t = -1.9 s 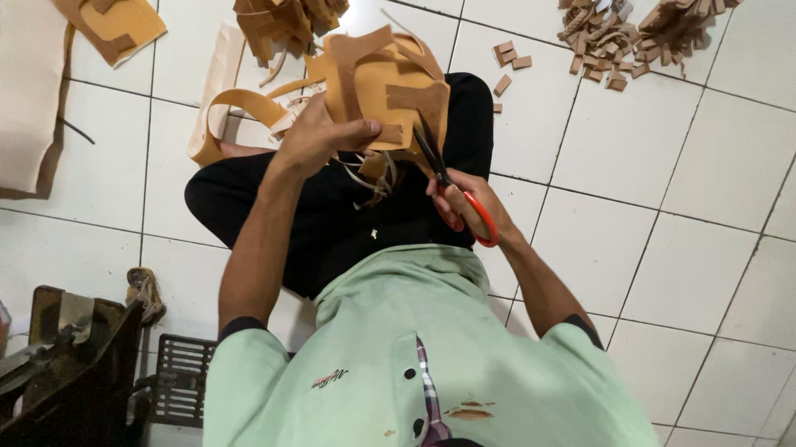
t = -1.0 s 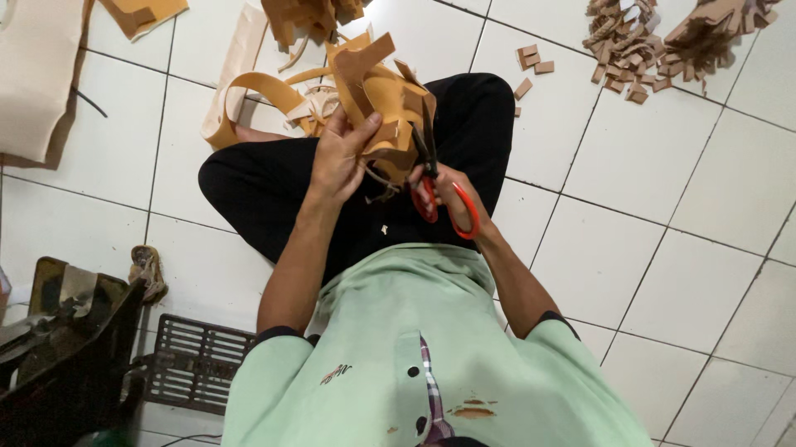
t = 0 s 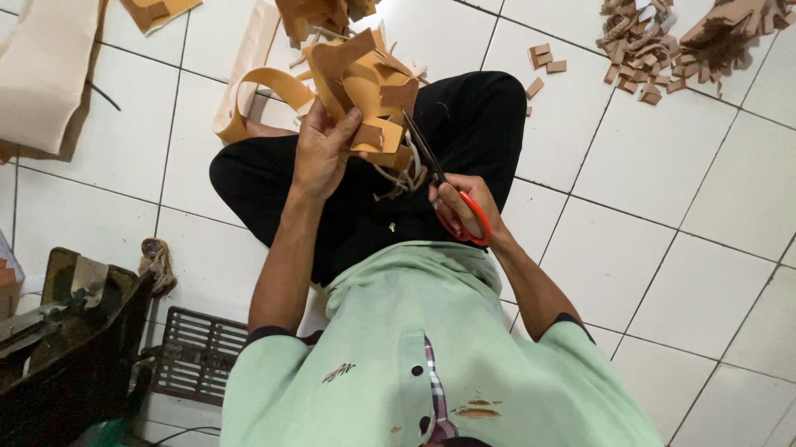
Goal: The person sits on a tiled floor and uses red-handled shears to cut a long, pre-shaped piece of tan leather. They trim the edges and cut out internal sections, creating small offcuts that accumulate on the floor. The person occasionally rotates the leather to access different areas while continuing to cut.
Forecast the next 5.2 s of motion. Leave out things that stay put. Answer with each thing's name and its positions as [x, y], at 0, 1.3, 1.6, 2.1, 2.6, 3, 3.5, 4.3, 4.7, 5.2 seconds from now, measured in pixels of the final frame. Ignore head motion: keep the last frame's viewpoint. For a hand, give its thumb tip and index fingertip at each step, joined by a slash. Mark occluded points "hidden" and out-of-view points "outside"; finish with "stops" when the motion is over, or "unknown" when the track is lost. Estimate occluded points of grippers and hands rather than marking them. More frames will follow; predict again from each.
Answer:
red-handled shears: [443, 186] [437, 202] [451, 187] [441, 211] [440, 223] [441, 214] [425, 189] [402, 165] [397, 163] [411, 174]
tan leather piece with brown U shape: [363, 93] [381, 129] [386, 71] [407, 129] [392, 141] [364, 139] [361, 148] [295, 107] [302, 113] [313, 111]
left hand: [353, 110]/[351, 84] [354, 104]/[362, 99] [366, 89]/[363, 62] [401, 147]/[393, 115] [390, 164]/[383, 135] [346, 150]/[350, 123] [349, 169]/[354, 153] [312, 112]/[314, 106] [324, 123]/[321, 112] [340, 146]/[333, 117]
right hand: [442, 185]/[433, 202] [409, 188]/[419, 203] [447, 170]/[430, 183] [430, 189]/[418, 197] [417, 191]/[419, 210] [426, 208]/[423, 219] [414, 189]/[431, 208] [389, 164]/[384, 172] [390, 161]/[388, 180] [401, 175]/[404, 189]

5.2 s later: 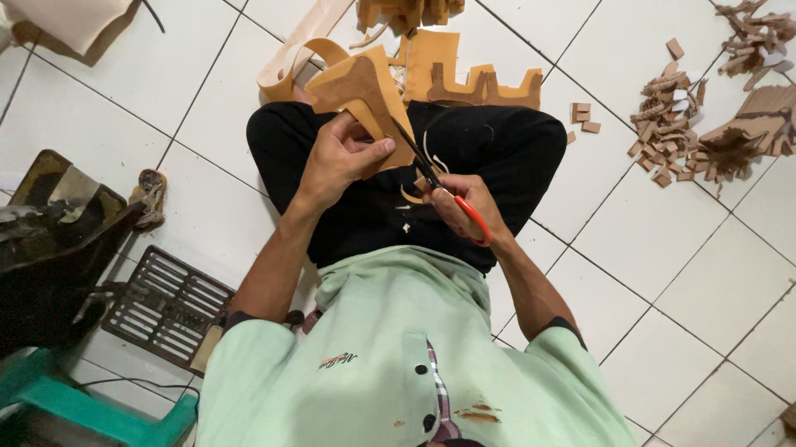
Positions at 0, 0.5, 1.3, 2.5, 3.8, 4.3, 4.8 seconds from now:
red-handled shears: [442, 190] [440, 185] [443, 187] [466, 220] [450, 176] [478, 161] [476, 122]
tan leather piece with brown U shape: [363, 102] [386, 128] [389, 158] outside hidden hidden hidden
tan leather piece with brown U shape: [470, 79] [470, 79] [470, 79] [466, 87] [414, 131] [344, 28] [409, 109]
left hand: [388, 144]/[387, 115] [404, 142]/[407, 126] [399, 142]/[401, 130] [479, 96]/[466, 62] [433, 153]/[435, 116] [353, 22]/[341, 17] [353, 104]/[368, 89]
right hand: [434, 189]/[428, 202] [434, 184]/[419, 195] [444, 189]/[426, 194] [464, 216]/[451, 226] [442, 173]/[432, 180] [479, 157]/[459, 172] [447, 126]/[458, 105]

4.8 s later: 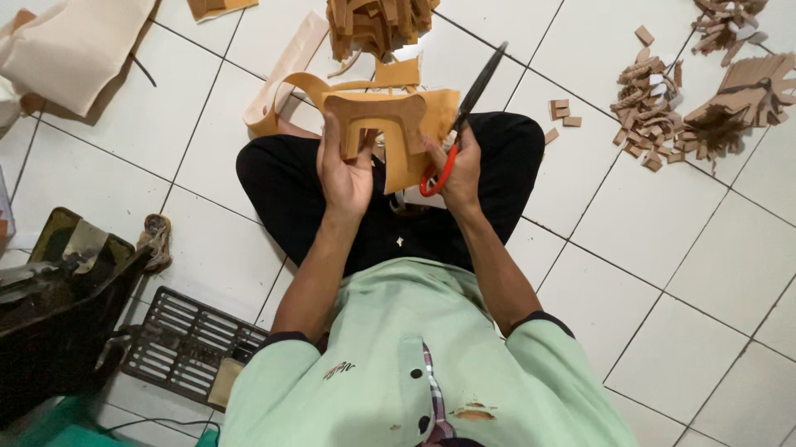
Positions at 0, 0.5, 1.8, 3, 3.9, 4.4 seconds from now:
red-handled shears: [455, 130] [459, 134] [433, 193] [417, 187] [420, 184] [430, 199]
tan leather piece with brown U shape: [388, 127] [401, 167] [368, 156] [353, 147] [341, 138] [345, 134]
left hand: [333, 128]/[347, 113] [400, 170]/[396, 121] [345, 130]/[372, 124] [365, 137]/[355, 116] [373, 141]/[374, 128] [381, 164]/[373, 107]
right hand: [427, 137]/[436, 116] [431, 152]/[433, 120] [428, 193]/[423, 208] [408, 191]/[404, 192] [413, 188]/[406, 192] [424, 204]/[416, 204]

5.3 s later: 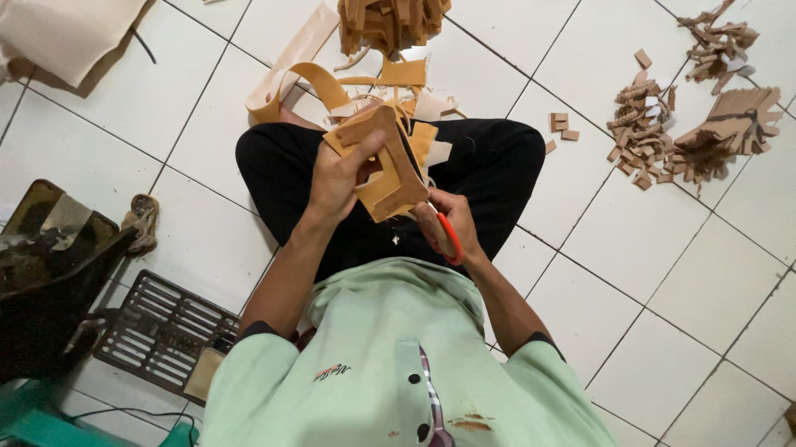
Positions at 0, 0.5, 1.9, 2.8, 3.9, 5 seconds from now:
red-handled shears: [429, 205] [432, 195] [500, 205] [471, 123] [423, 157] [431, 180]
tan leather piece with brown U shape: [383, 159] [389, 160] outside stops
tan leather piece with brown U shape: [423, 144] [423, 144] [416, 161] [391, 131] [351, 83] [378, 120]
left hand: [383, 141]/[380, 114] [393, 151]/[397, 125] [423, 153]/[408, 139] [365, 142]/[364, 106] [374, 94]/[373, 91] [397, 129]/[398, 123]
right hand: [419, 201]/[411, 211] [426, 191]/[414, 207] [490, 197]/[482, 202] [440, 127]/[452, 119] [421, 156]/[408, 174] [424, 177]/[416, 193]

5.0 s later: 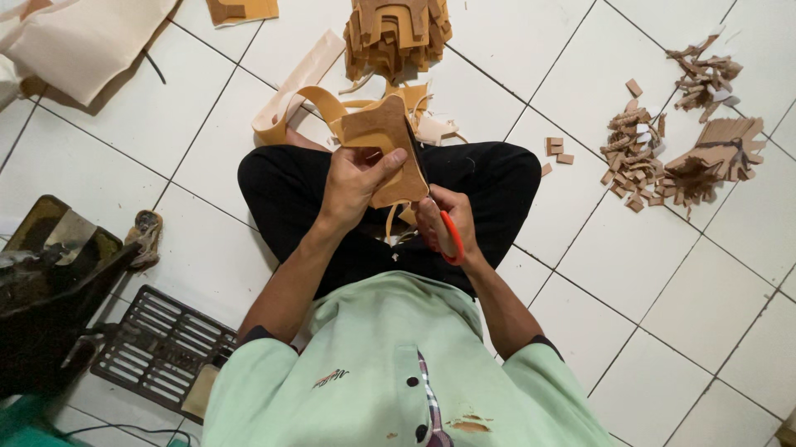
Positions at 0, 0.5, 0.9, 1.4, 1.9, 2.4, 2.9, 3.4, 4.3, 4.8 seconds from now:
red-handled shears: [432, 201] [432, 197] [437, 199] [447, 179] [491, 180] [494, 195] [491, 200] [503, 192] [483, 162] [470, 130]
tan leather piece with brown U shape: [383, 147] [397, 174] [383, 181] [402, 224] [397, 179] [386, 20] outside stops
long tan leather strip with brown shapes: [93, 37] [93, 37] [93, 37] [93, 37] [93, 37] [93, 37] [93, 37] [93, 37] outside [187, 121]
left hand: [400, 152]/[401, 147] [395, 150]/[395, 127] [392, 159]/[394, 132] [413, 207]/[407, 161] [382, 160]/[382, 134] [406, 57]/[381, 7] outside [288, 54]/[264, 48] outside [294, 145]/[329, 112]
right hand: [425, 198]/[417, 213] [427, 192]/[413, 194] [436, 202]/[421, 205] [427, 174]/[425, 180] [469, 178]/[477, 179] [475, 186]/[477, 184] [473, 194]/[475, 189] [482, 188]/[484, 184] [475, 148]/[466, 156] [433, 145]/[441, 119]

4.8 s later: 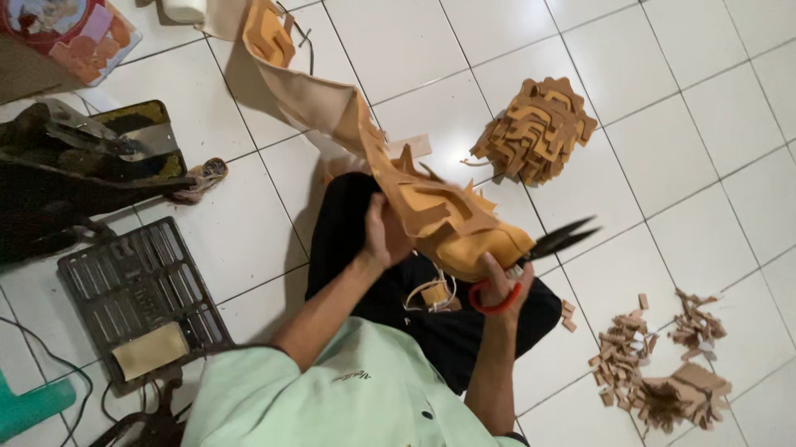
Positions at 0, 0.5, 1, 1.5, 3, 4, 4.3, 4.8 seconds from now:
red-handled shears: [522, 263] outside outside [526, 349] [539, 304] [512, 426] [564, 393] [493, 397]
long tan leather strip with brown shapes: [367, 143] [507, 289] [557, 381] [524, 374] [497, 382] [522, 367] [533, 341] [529, 338]
left hand: [384, 191]/[424, 184] [322, 88]/[366, 82] [455, 276]/[456, 260] [419, 284]/[424, 274] [411, 276]/[416, 274] [422, 258]/[427, 238] [408, 266]/[409, 252] [410, 245]/[412, 230]
right hand: [488, 257]/[503, 240] outside outside [525, 327]/[534, 312] [539, 302]/[549, 292] [536, 411]/[525, 411] [582, 373]/[580, 384] [485, 383]/[484, 387]

